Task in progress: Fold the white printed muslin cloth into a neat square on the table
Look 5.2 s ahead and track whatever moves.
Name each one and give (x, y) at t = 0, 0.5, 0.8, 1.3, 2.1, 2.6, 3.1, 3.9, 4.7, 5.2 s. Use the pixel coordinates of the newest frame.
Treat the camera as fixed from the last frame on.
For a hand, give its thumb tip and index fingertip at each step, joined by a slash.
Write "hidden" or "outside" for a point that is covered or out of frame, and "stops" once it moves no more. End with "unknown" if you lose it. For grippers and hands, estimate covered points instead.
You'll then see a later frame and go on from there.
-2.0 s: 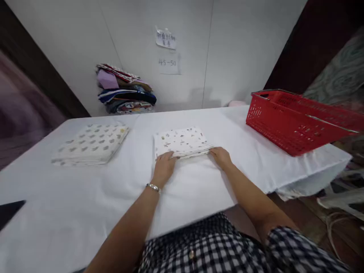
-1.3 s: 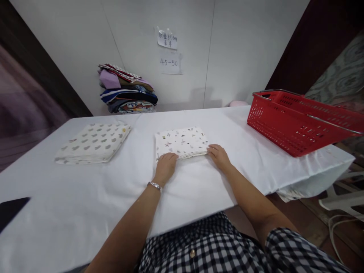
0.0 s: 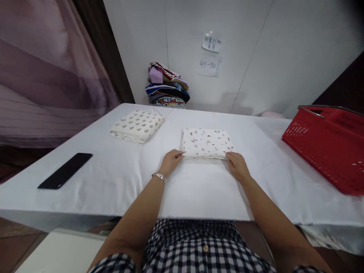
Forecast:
left hand: (182, 156)/(185, 154) (184, 156)/(185, 153) (182, 156)/(184, 155) (183, 153)/(180, 157) (184, 148)/(181, 146) (185, 151)/(181, 148) (183, 150)/(180, 145) (182, 148)/(176, 144) (188, 151)/(188, 152) (184, 150)/(182, 155)
right hand: (229, 160)/(224, 155) (220, 156)/(216, 151) (204, 157)/(199, 154) (209, 154)/(205, 151) (228, 148)/(230, 143) (228, 147)/(229, 141) (212, 154)/(208, 153) (219, 151)/(217, 155) (217, 151)/(215, 156) (216, 152)/(216, 158)

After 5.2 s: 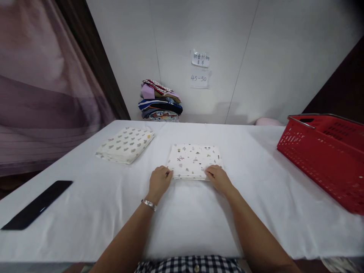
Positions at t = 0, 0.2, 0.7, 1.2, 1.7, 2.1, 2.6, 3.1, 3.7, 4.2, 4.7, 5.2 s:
left hand: (172, 171)/(170, 177) (167, 170)/(165, 176) (166, 171)/(164, 171) (168, 176)/(166, 175) (182, 172)/(179, 164) stops
right hand: (207, 172)/(206, 178) (212, 168)/(210, 173) (218, 167)/(220, 159) (220, 167)/(223, 158) (221, 162)/(221, 157) (218, 149)/(217, 149) (216, 147)/(217, 150) (214, 144)/(215, 148) (215, 144)/(216, 147) (216, 147)/(219, 152) (218, 154)/(220, 158) (220, 159)/(222, 162)

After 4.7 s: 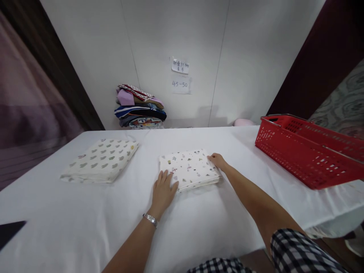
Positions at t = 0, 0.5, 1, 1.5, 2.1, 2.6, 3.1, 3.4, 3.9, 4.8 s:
white muslin cloth with small multicolored prints: (187, 168) (187, 168) (187, 168) (188, 168) (188, 168) (194, 171) (197, 172) (196, 173) (195, 172) (191, 174)
right hand: (208, 157)/(211, 161) (211, 162)/(213, 164) (217, 166)/(215, 161) (215, 176)/(213, 169) (215, 172)/(216, 167) (223, 164)/(221, 157) (190, 196)/(187, 182) (190, 196)/(187, 184) (190, 196)/(187, 183) (207, 151)/(207, 152)

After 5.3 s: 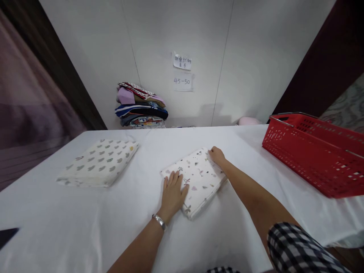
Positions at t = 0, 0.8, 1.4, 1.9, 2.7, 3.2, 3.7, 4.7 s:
white muslin cloth with small multicolored prints: (193, 178) (193, 178) (193, 179) (195, 177) (196, 173) (196, 178) (196, 178) (200, 191)
left hand: (187, 186)/(183, 175) (186, 186)/(183, 176) (187, 186)/(183, 175) (187, 186)/(184, 176) (200, 201)/(195, 186) (168, 204)/(175, 193) (167, 201)/(182, 189) (155, 178)/(156, 143)
right hand: (210, 151)/(210, 153) (205, 148)/(207, 151) (201, 149)/(200, 148) (207, 153)/(207, 149) (223, 164)/(223, 168) (227, 183)/(227, 180) (230, 194)/(218, 187) (249, 175)/(239, 153)

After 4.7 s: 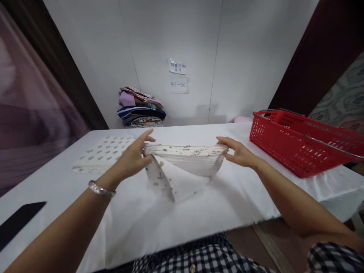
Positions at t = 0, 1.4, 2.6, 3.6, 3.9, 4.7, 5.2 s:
white muslin cloth with small multicolored prints: (185, 165) (177, 175) (179, 176) (178, 175) (178, 175) (179, 174) (177, 173)
left hand: (151, 155)/(152, 130) (159, 158)/(154, 155) (159, 157)/(155, 155) (158, 156)/(157, 156) (158, 156)/(157, 156) (159, 158)/(154, 155) (196, 182)/(195, 181)
right hand: (224, 154)/(216, 138) (193, 159)/(191, 162) (197, 155)/(200, 154) (199, 153)/(201, 155) (196, 153)/(200, 154) (203, 156)/(204, 157) (209, 177)/(210, 178)

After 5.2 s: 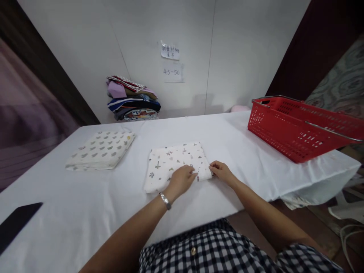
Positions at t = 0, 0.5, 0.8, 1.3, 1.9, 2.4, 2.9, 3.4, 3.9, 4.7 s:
left hand: (197, 173)/(195, 172) (207, 168)/(203, 171) (206, 168)/(205, 172) (208, 166)/(207, 172) (204, 164)/(204, 158) (195, 150)/(197, 148) (195, 144)/(196, 143) (195, 143)/(196, 144) (196, 142)/(197, 141) (199, 155)/(198, 149)

